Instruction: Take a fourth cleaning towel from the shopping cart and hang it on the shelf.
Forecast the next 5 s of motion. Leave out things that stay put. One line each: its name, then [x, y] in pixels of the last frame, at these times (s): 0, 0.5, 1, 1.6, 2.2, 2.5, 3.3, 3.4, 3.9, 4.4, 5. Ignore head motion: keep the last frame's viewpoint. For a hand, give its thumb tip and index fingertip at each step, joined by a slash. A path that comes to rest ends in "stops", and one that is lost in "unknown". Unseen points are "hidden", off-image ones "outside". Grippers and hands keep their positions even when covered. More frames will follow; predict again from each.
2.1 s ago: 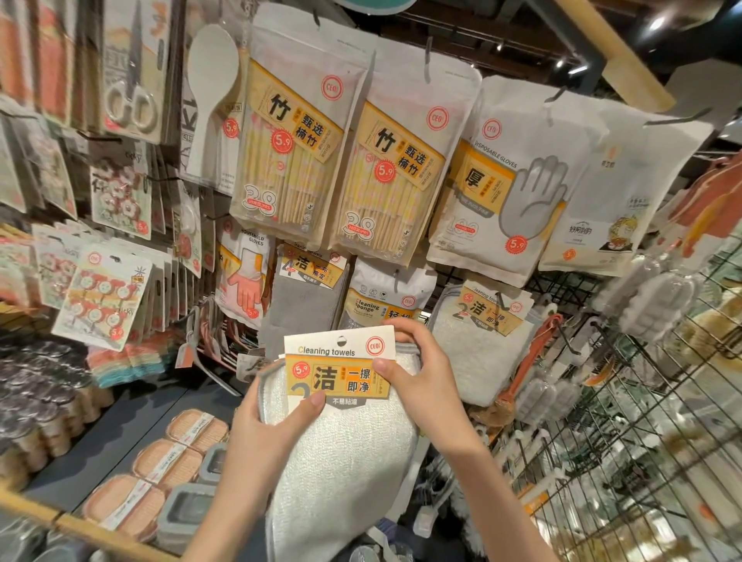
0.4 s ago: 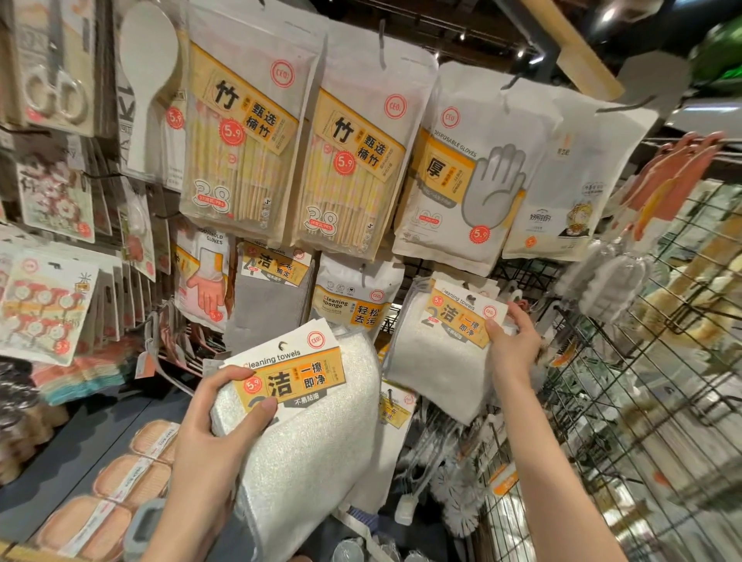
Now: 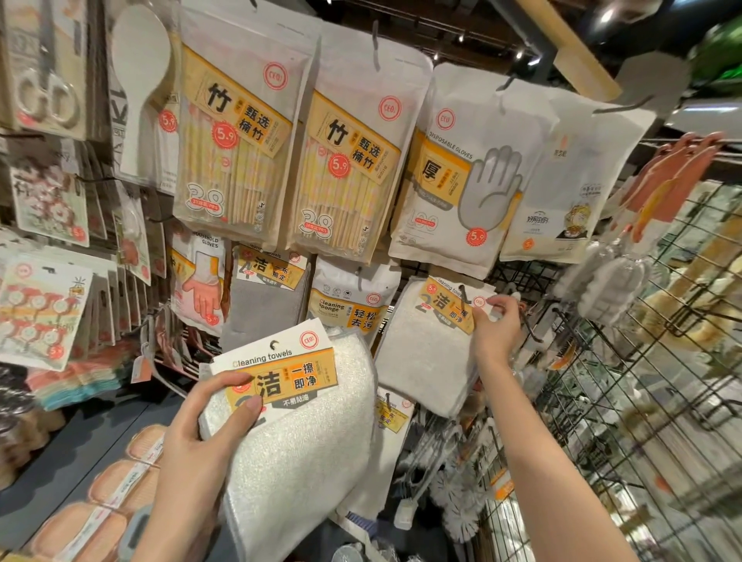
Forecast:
white cleaning towel pack: [431, 345] [430, 339] [446, 328] [446, 328] [446, 328] hidden hidden hidden hidden hidden hidden
white cleaning towel pack: [299, 440] [302, 442] [319, 447] [315, 451] [336, 427] [380, 400] [445, 361] [445, 362] [443, 348] [436, 335] [473, 323]
white cleaning towel pack: hidden hidden hidden hidden [243, 418] [276, 451] [319, 433] [319, 430] [319, 428] [335, 425] [358, 411]
left hand: [260, 400]/[253, 383] [269, 399]/[258, 391] [298, 416]/[281, 392] [291, 412]/[251, 344] [297, 401]/[265, 372] [286, 409]/[261, 374] [282, 395]/[271, 372] [281, 394]/[275, 379] [294, 389]/[275, 376] [302, 389]/[289, 366] [332, 368]/[316, 320]
right hand: [477, 307]/[486, 301] [466, 312]/[481, 298] [374, 348]/[378, 321] [336, 372]/[353, 321] [377, 342]/[399, 305] [424, 332]/[448, 298] [478, 328]/[503, 306] [476, 325]/[500, 301] [476, 304]/[493, 290] [460, 315]/[486, 293] [400, 317]/[404, 290]

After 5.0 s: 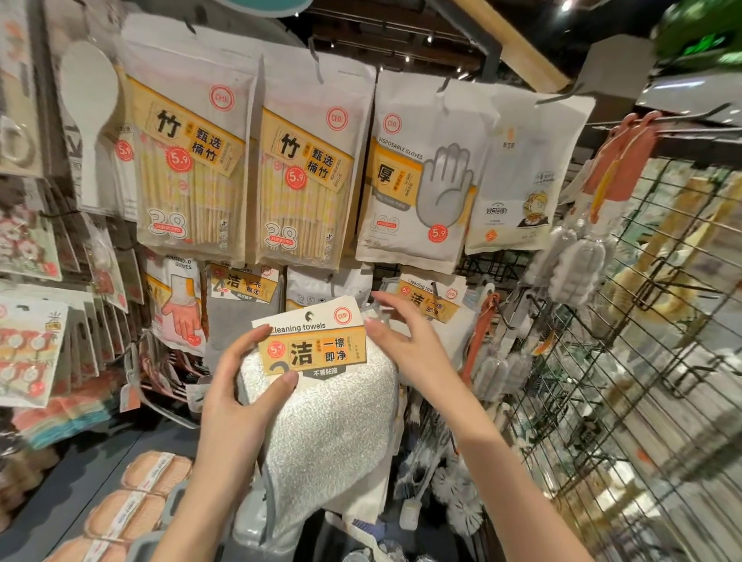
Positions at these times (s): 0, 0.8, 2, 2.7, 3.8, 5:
white cleaning towel pack: [327, 415] [351, 422] [387, 411] [418, 384] [428, 369] [433, 345]
white cleaning towel pack: hidden hidden [316, 357] [349, 373] [340, 363] [345, 381]
left hand: [297, 375]/[275, 330] [322, 373]/[283, 308] [363, 346]/[337, 309] [353, 329]/[336, 289] [323, 318]/[305, 276] [322, 328]/[296, 281]
right hand: [363, 319]/[367, 292] [368, 349]/[386, 294] [426, 329]/[453, 296] [474, 320]/[500, 298] [469, 318]/[484, 297] [449, 303]/[460, 288]

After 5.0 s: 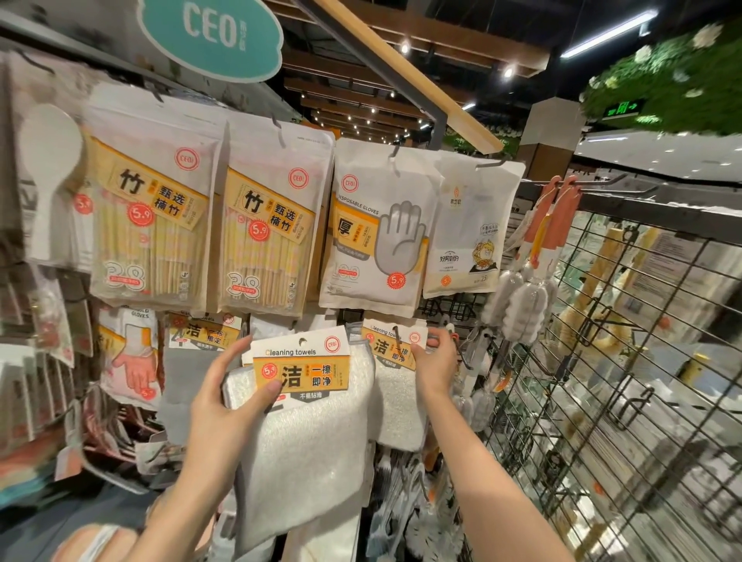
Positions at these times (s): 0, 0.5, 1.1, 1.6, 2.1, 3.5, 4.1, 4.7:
white cleaning towel pack: [397, 388] [394, 330] [394, 330] [394, 330] hidden hidden hidden hidden
white cleaning towel pack: [304, 435] [326, 440] [329, 445] [377, 438] [385, 411] [395, 378] [393, 341] [393, 341]
white cleaning towel pack: hidden hidden hidden [290, 434] [290, 430] [313, 440] [332, 449] [376, 430]
left hand: [281, 380]/[254, 334] [301, 377]/[278, 339] [307, 383]/[288, 352] [283, 385]/[280, 350] [264, 381]/[261, 347] [287, 385]/[283, 371] [306, 388]/[301, 374] [302, 381]/[299, 374]
right hand: [411, 345]/[420, 330] [401, 345]/[397, 333] [358, 372]/[382, 353] [416, 371]/[433, 352] [418, 361]/[430, 345] [410, 342]/[415, 333] [369, 392]/[377, 359] [405, 374]/[409, 348]

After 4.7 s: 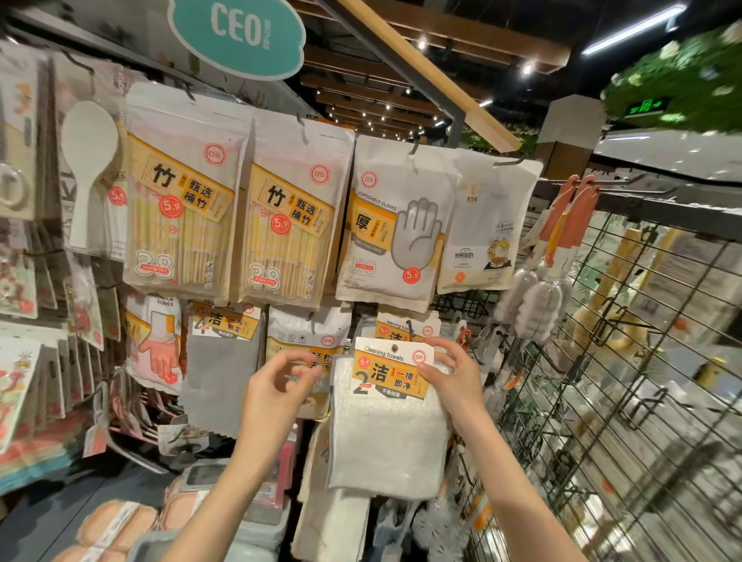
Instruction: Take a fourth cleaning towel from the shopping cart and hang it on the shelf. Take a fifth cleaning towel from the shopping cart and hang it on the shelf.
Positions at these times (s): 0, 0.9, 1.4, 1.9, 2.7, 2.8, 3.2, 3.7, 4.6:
white cleaning towel pack: [388, 419] [398, 394] [404, 385] [391, 378] [391, 378] [391, 378] [391, 378] hidden hidden
left hand: [321, 368]/[318, 362] [298, 359]/[303, 376] [303, 371]/[312, 366] [284, 369]/[294, 361] [257, 445]/[270, 421] [239, 483]/[254, 455] outside unknown
right hand: [418, 367]/[423, 341] [436, 356]/[443, 336] [426, 340]/[436, 325] [424, 331]/[431, 327] [379, 379]/[381, 357] [353, 413]/[351, 384] outside unknown

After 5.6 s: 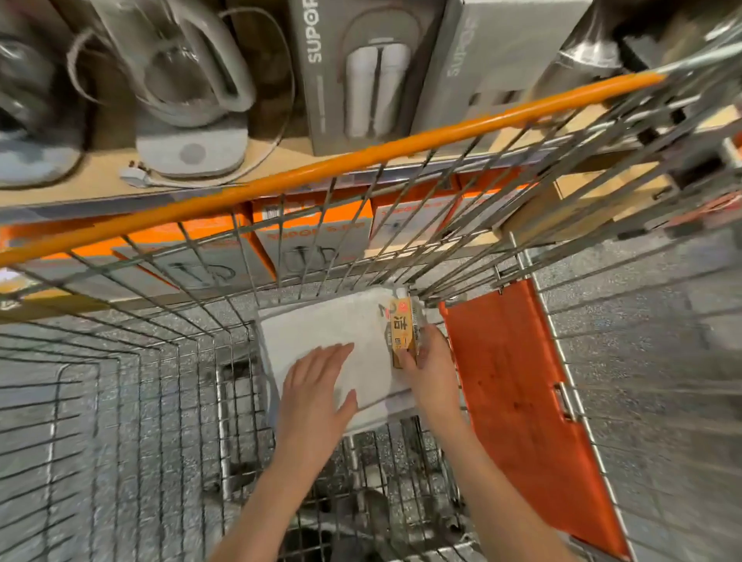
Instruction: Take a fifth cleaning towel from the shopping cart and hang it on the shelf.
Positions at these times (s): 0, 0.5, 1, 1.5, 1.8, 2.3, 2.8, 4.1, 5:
stack of white cleaning towel packs: [342, 357] [342, 357] [342, 357] [342, 357] [342, 357] [342, 357] [319, 361] [320, 375] [316, 372]
left hand: [354, 387]/[347, 344] [338, 391]/[328, 339] [330, 392]/[324, 344] [320, 396]/[315, 347] [322, 396]/[315, 346] [314, 400]/[312, 347] [310, 405]/[313, 349] [337, 365]/[325, 298] [331, 390]/[324, 320]
right hand: [399, 351]/[415, 323] [386, 357]/[421, 331] [381, 361]/[422, 322] [372, 363]/[399, 337] [379, 373]/[395, 347] [378, 379]/[407, 337] [369, 369]/[394, 342] [364, 379]/[383, 344] [365, 379]/[389, 343]

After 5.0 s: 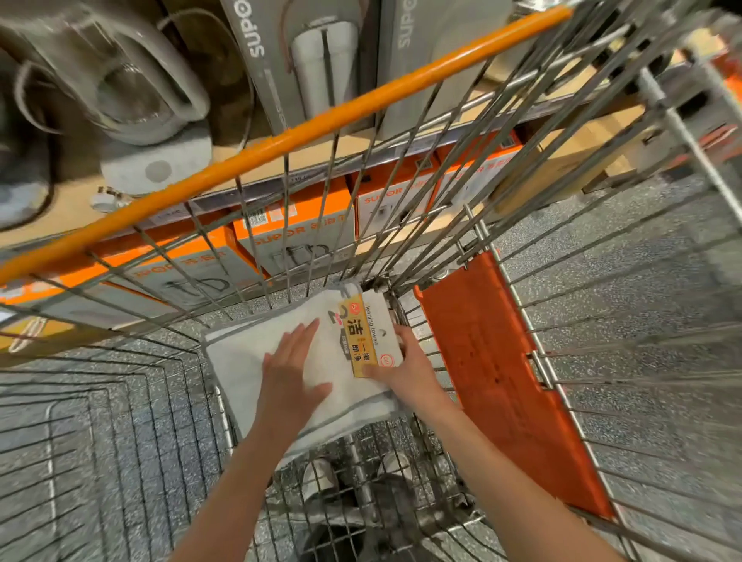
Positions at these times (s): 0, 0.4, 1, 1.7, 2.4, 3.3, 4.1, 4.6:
stack of white cleaning towel packs: [311, 371] [274, 417] hidden hidden hidden hidden hidden hidden
left hand: [331, 386]/[313, 318] [318, 376]/[272, 305] unknown
right hand: [361, 371]/[382, 331] [324, 397]/[352, 334] unknown

